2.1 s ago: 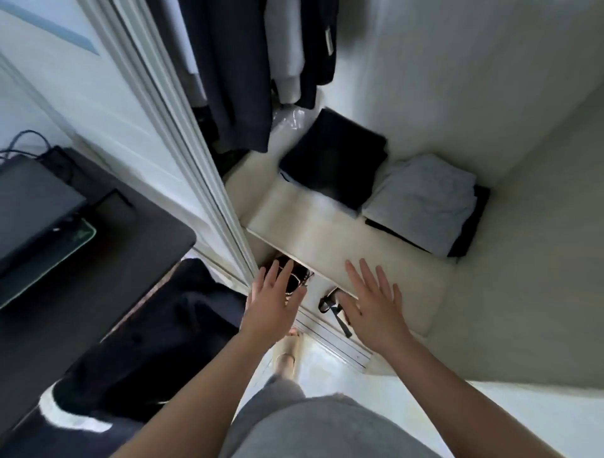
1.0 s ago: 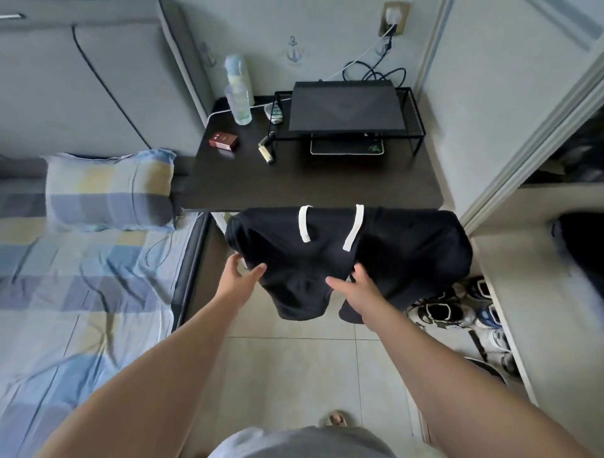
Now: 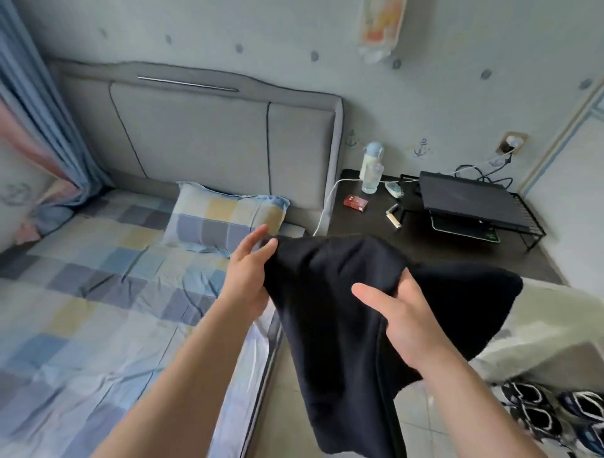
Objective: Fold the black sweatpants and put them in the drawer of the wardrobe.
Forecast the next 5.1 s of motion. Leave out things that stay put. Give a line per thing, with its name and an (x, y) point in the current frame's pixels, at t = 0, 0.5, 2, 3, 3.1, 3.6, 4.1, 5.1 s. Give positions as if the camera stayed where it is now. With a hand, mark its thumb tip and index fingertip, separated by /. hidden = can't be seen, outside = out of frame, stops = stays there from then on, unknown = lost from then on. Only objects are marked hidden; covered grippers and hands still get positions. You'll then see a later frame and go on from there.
black sweatpants with white drawstrings: (354, 321) (100, 318) (115, 389) (127, 356) (127, 364) (171, 310) (163, 314) (117, 324)
left hand: (277, 242)/(273, 226) (21, 346)/(20, 333) (24, 385)/(30, 370) (67, 316)/(76, 299) (60, 318)/(72, 300) (157, 293)/(138, 288) (144, 272)/(138, 268) outside/(24, 253)
right hand: (355, 290)/(358, 260) (4, 266)/(6, 255) (115, 342)/(114, 352) (157, 310)/(149, 308) (154, 307)/(149, 309) (110, 214)/(110, 212) (104, 196)/(98, 203) (112, 301)/(107, 297)

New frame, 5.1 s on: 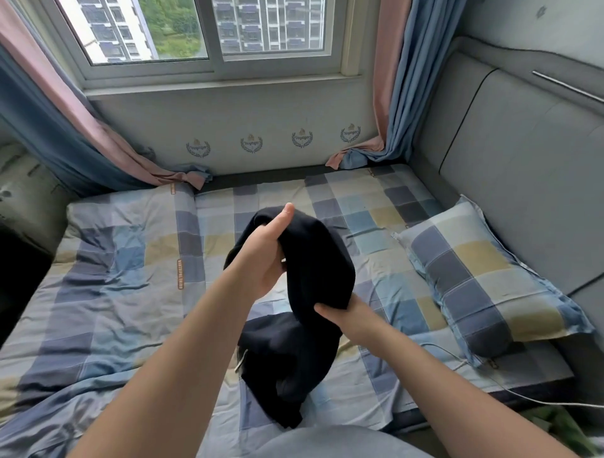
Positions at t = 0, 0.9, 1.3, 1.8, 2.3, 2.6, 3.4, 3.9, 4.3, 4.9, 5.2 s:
black sweatpants with white drawstrings: (307, 307) (326, 330) (311, 308) (338, 328) (306, 319) (305, 316) (319, 327) (310, 334) (349, 356) (353, 356) (343, 352)
left hand: (294, 204)/(304, 218) (314, 266)/(324, 270) (300, 223)/(312, 227) (348, 313)/(335, 276) (295, 266)/(297, 268) (287, 258)/(288, 266) (319, 272)/(314, 269) (302, 269)/(308, 272) (291, 295)/(255, 281) (329, 326)/(336, 305) (312, 301)/(312, 310)
right hand: (314, 302)/(315, 293) (339, 262)/(335, 252) (333, 318)/(327, 316) (336, 242)/(329, 242) (337, 334)/(330, 288) (345, 313)/(340, 303) (338, 265)/(335, 256) (320, 337)/(320, 315) (364, 302)/(357, 297) (345, 295)/(341, 298) (339, 286)/(340, 290)

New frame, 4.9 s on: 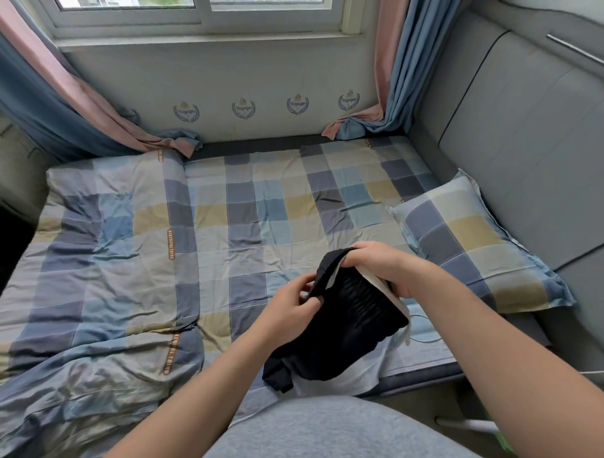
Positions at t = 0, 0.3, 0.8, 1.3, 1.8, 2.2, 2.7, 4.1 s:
black sweatpants with white drawstrings: (344, 326) (334, 322) (313, 317) (313, 325) (309, 312) (303, 267) (300, 82) hidden
left hand: (321, 297)/(329, 276) (305, 272)/(305, 281) (242, 271)/(257, 267) (217, 303)/(229, 297) (237, 290)/(238, 277) (216, 200)/(210, 205) outside unknown
right hand: (339, 267)/(335, 269) (333, 257)/(333, 261) (387, 266)/(370, 270) (400, 288)/(394, 285) (381, 279)/(375, 266) (387, 200)/(394, 203) outside unknown

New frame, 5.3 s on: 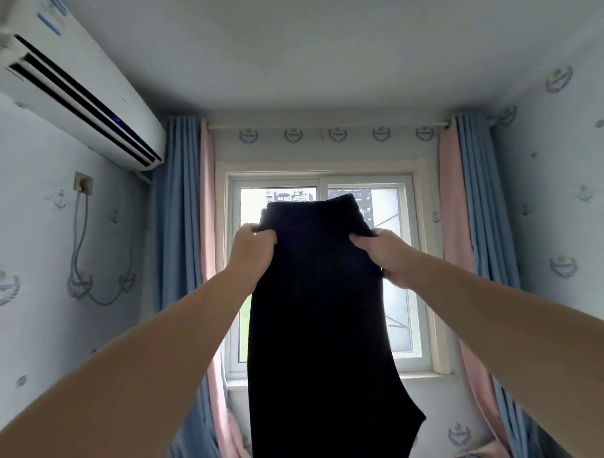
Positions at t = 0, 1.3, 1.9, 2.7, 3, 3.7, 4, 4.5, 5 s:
black sweatpants with white drawstrings: (323, 349) outside outside outside outside outside outside outside hidden
left hand: (272, 241)/(275, 233) outside outside outside outside unknown
right hand: (349, 236)/(350, 240) outside outside outside outside unknown

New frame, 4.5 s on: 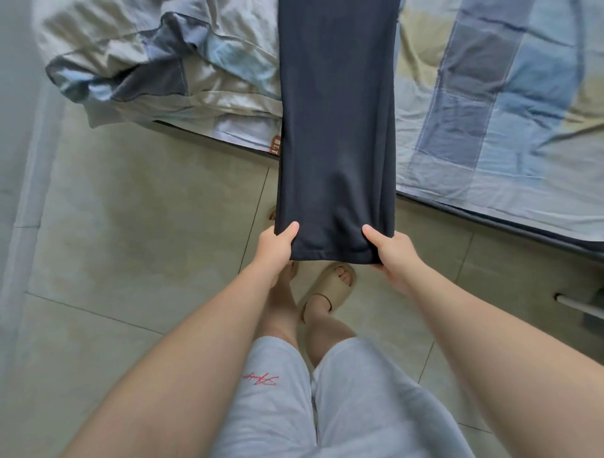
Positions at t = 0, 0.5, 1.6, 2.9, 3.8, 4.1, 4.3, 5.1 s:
black sweatpants with white drawstrings: (337, 104) (351, 125) outside outside outside outside (355, 10) outside
left hand: (295, 224)/(295, 224) (288, 366)/(282, 364) outside outside (304, 59)/(281, 61) (304, 80)/(300, 89) (299, 122)/(298, 124) outside
right hand: (362, 226)/(364, 228) (423, 378)/(425, 373) outside outside (374, 81)/(395, 88) (377, 89)/(380, 93) (378, 128)/(381, 136) outside

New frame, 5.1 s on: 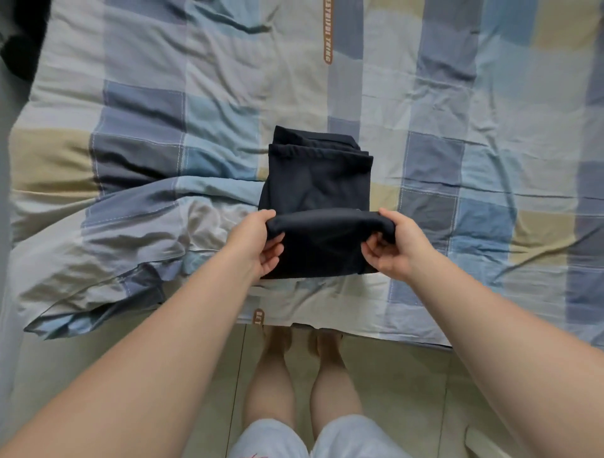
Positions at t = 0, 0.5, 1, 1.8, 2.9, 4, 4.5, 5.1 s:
black sweatpants with white drawstrings: (319, 212) (328, 177) (321, 182) (333, 218) outside hidden hidden hidden
left hand: (275, 214)/(279, 227) (305, 125)/(306, 124) (312, 170)/(314, 144) (318, 191)/(287, 188) outside/(466, 383) unknown
right hand: (374, 209)/(373, 220) (366, 144)/(357, 150) (331, 184)/(344, 160) (360, 210)/(356, 217) outside unknown

